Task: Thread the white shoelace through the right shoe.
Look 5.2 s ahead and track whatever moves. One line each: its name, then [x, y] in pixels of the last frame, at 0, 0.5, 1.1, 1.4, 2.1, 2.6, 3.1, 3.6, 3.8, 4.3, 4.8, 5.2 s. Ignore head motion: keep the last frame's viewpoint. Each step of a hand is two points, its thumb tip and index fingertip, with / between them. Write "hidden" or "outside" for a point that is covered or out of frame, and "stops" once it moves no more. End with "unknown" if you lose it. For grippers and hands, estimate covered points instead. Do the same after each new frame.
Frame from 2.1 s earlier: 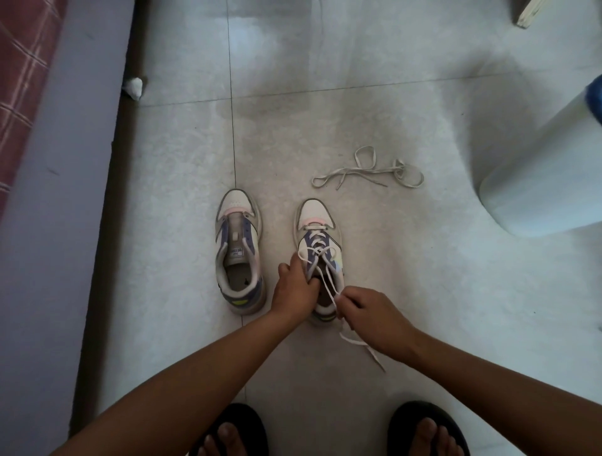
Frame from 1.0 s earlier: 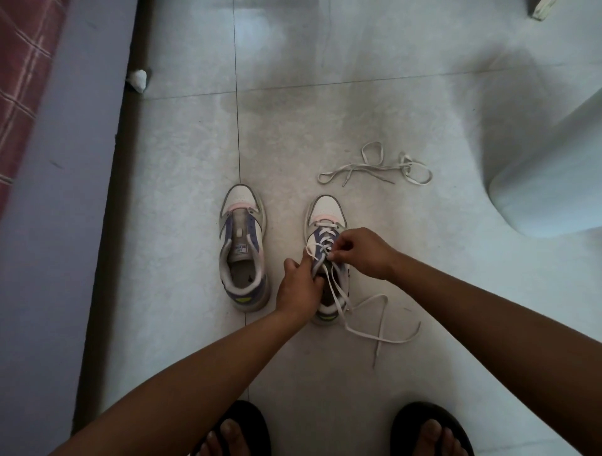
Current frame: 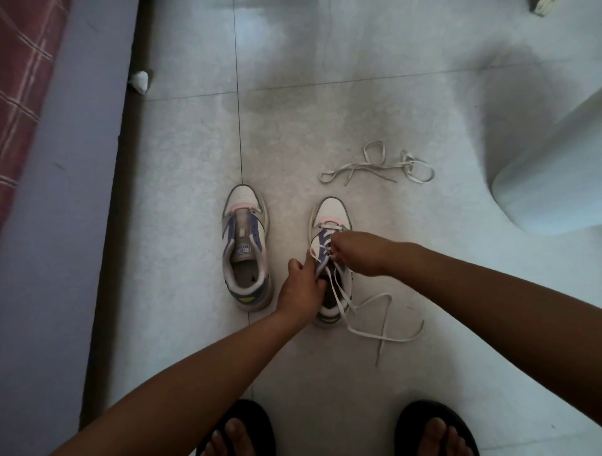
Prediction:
white shoelace: [333, 274] [336, 276] [336, 276] [336, 272] [331, 270] [333, 270] [335, 272] [341, 268] [341, 267] [342, 267] [335, 253] [333, 259]
left hand: [322, 275]/[315, 244] [323, 277]/[316, 246] [324, 277]/[318, 245] [324, 278]/[312, 247] [320, 273]/[312, 250] [323, 276]/[310, 247] [324, 275]/[312, 247] [329, 273]/[318, 245] [329, 273]/[315, 244] [330, 274]/[316, 246] [329, 272]/[315, 253] [329, 263]/[317, 256]
right hand: [337, 251]/[339, 251] [341, 263]/[337, 259] [347, 264]/[345, 254] [349, 261]/[359, 265] [331, 298]/[336, 298] [333, 261]/[333, 254] [338, 254]/[336, 247] [346, 246]/[350, 247] [345, 253]/[351, 257] [348, 256]/[359, 264] [352, 299]/[354, 291] [344, 327]/[339, 312]

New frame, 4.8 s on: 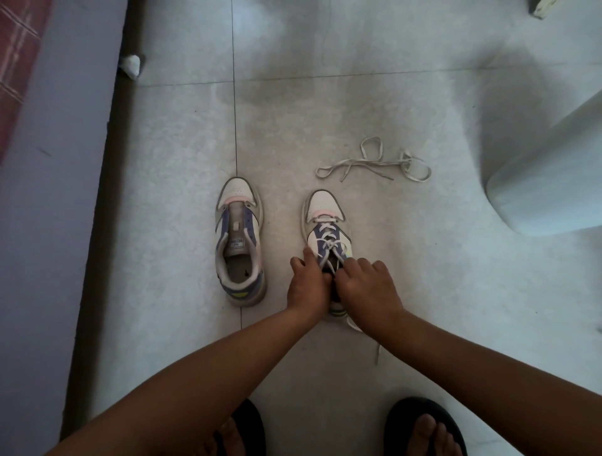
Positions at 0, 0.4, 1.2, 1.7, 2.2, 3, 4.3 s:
white and blue sneaker (right foot): [327, 250] [326, 249] [328, 250] [324, 244] [330, 252] [334, 255] [341, 269]
white shoelace: [330, 249] [328, 256] [333, 260] [332, 269] [360, 249] [335, 243] [341, 249]
left hand: [324, 269]/[310, 249] [324, 259]/[312, 252] [326, 271]/[309, 249] [313, 258]/[298, 244] [351, 258]/[346, 262] [328, 265]/[318, 242] [338, 254]/[337, 260]
right hand: [347, 296]/[349, 288] [338, 324]/[333, 309] [336, 268]/[338, 287] [340, 306]/[332, 324] [362, 248]/[367, 260] [346, 266]/[351, 250] [350, 253]/[349, 246]

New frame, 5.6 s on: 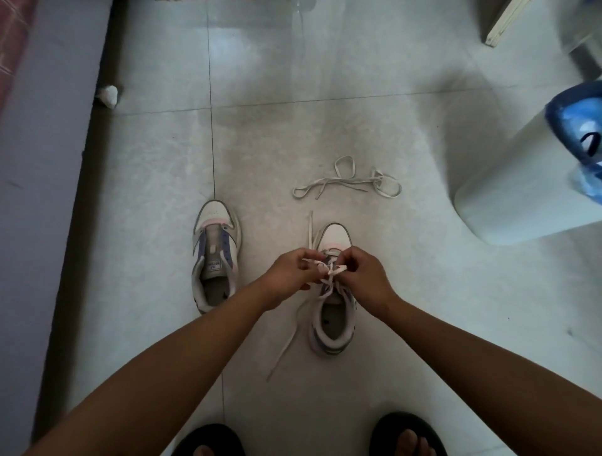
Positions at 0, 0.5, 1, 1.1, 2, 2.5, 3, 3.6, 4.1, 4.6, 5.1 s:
white shoelace: [328, 273] [336, 272] [336, 272] [336, 271] [332, 269] [335, 273] [336, 274] [342, 275] [340, 277] [335, 276] [333, 277]
left hand: [326, 266]/[326, 255] [236, 197]/[244, 199] [332, 271]/[329, 281] [327, 272]/[327, 277] [326, 249]/[328, 256] [324, 283]/[317, 284] [324, 292]/[312, 293] [336, 274]/[352, 272] [339, 279]/[333, 278] [297, 253]/[294, 250] [270, 256]/[273, 250]
right hand: [330, 270]/[337, 267] [350, 277]/[356, 280] [345, 276]/[347, 278] [350, 273]/[350, 277] [332, 277]/[331, 287] [339, 264]/[334, 285] [342, 267]/[336, 284] [349, 278]/[348, 278] [344, 275]/[353, 277] [355, 284]/[366, 288] [365, 295]/[374, 301]

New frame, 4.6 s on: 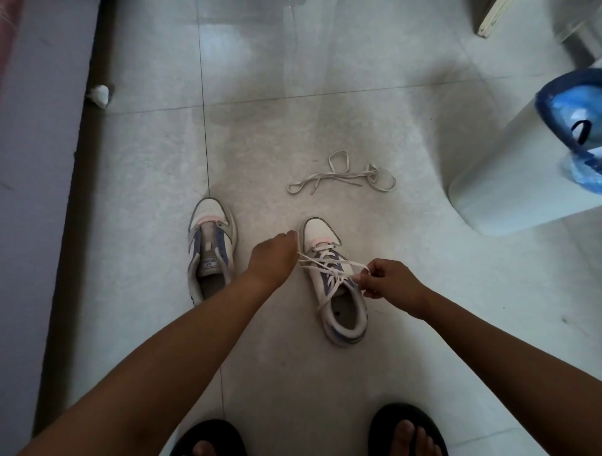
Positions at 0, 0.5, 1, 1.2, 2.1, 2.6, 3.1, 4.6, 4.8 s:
white and blue sneaker (right foot): [333, 282] [333, 282] [333, 282] [333, 282] [335, 279] [336, 280] [335, 279] [422, 253] [425, 242]
white shoelace: [331, 270] [329, 271] [329, 260] [334, 255] [339, 269] [338, 272] [338, 271] [427, 227] [427, 227]
white shoelace: [341, 175] [341, 175] [341, 175] [341, 175] [341, 175] [341, 175] [341, 175] [351, 167] [353, 167]
left hand: [293, 248]/[289, 245] [266, 252]/[268, 246] [312, 216]/[303, 216] [343, 204]/[333, 200] [329, 263]/[345, 255] [310, 257]/[304, 256] [293, 255]/[289, 256] [317, 192]/[314, 184] [317, 181]/[312, 170]
right hand: [351, 277]/[362, 281] [361, 288]/[370, 294] [349, 248]/[339, 252] [328, 266]/[315, 268] [344, 265]/[343, 260] [355, 273]/[362, 277] [385, 278]/[387, 286] [436, 274]/[438, 248] [435, 268]/[443, 233]

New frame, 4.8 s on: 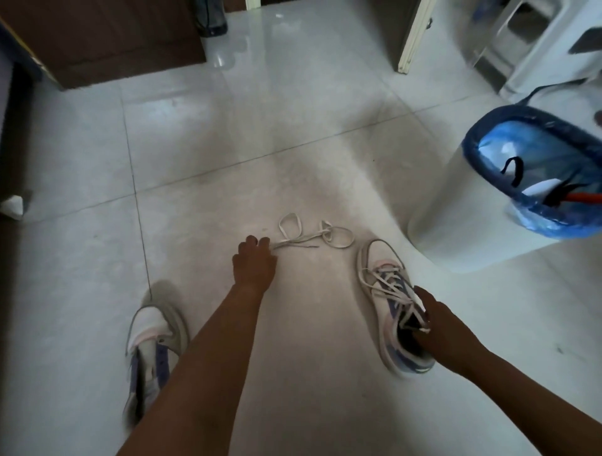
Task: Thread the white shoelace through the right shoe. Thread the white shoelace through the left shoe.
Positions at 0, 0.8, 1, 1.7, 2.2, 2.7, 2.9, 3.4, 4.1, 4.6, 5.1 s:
white shoelace: [303, 236] [318, 265] [262, 282] [7, 71] hidden [75, 79] hidden outside outside outside [67, 330]
left hand: [270, 253]/[263, 241] [306, 294]/[307, 302] [258, 261]/[264, 274] outside outside outside outside/[52, 75] outside [56, 114]/[101, 180] outside outside
right hand: [413, 332]/[412, 287] [310, 318]/[300, 276] [263, 281]/[269, 281] [250, 7]/[257, 88] [124, 4]/[165, 74] [129, 80]/[141, 134] outside [178, 14]/[185, 48] [74, 112]/[89, 166] [226, 142]/[231, 175] [292, 135]/[295, 157]

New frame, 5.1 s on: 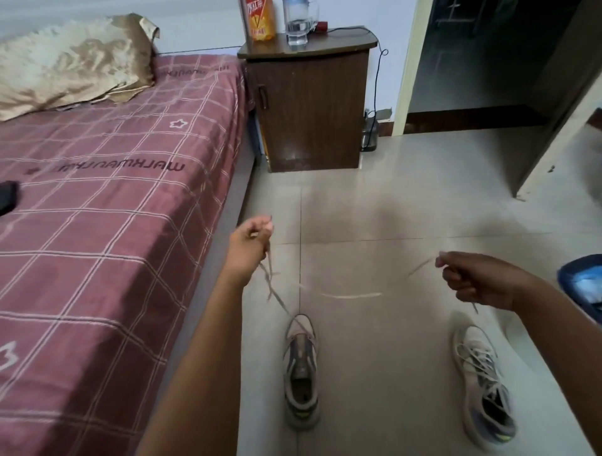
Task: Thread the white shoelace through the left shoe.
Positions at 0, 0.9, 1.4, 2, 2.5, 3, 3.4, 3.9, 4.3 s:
white and blue sneaker (left foot): [301, 370] [349, 400] [362, 411] stops
white shoelace: [348, 296] [357, 347] [376, 343] [364, 340] [368, 327] [369, 331] stops
left hand: [264, 222]/[264, 217] [334, 389]/[334, 396] [359, 382]/[365, 395] [327, 383]/[332, 387] [346, 378]/[352, 385] [345, 366]/[348, 364] [348, 359]/[348, 359] [353, 368]/[353, 362] [354, 371]/[354, 362]
right hand: [442, 247]/[442, 257] [373, 400]/[369, 403] [383, 345]/[378, 347] [379, 318]/[373, 319] [365, 335]/[360, 336] [395, 379]/[392, 378] [397, 379]/[392, 381] [387, 383]/[392, 377] [383, 381]/[388, 375]

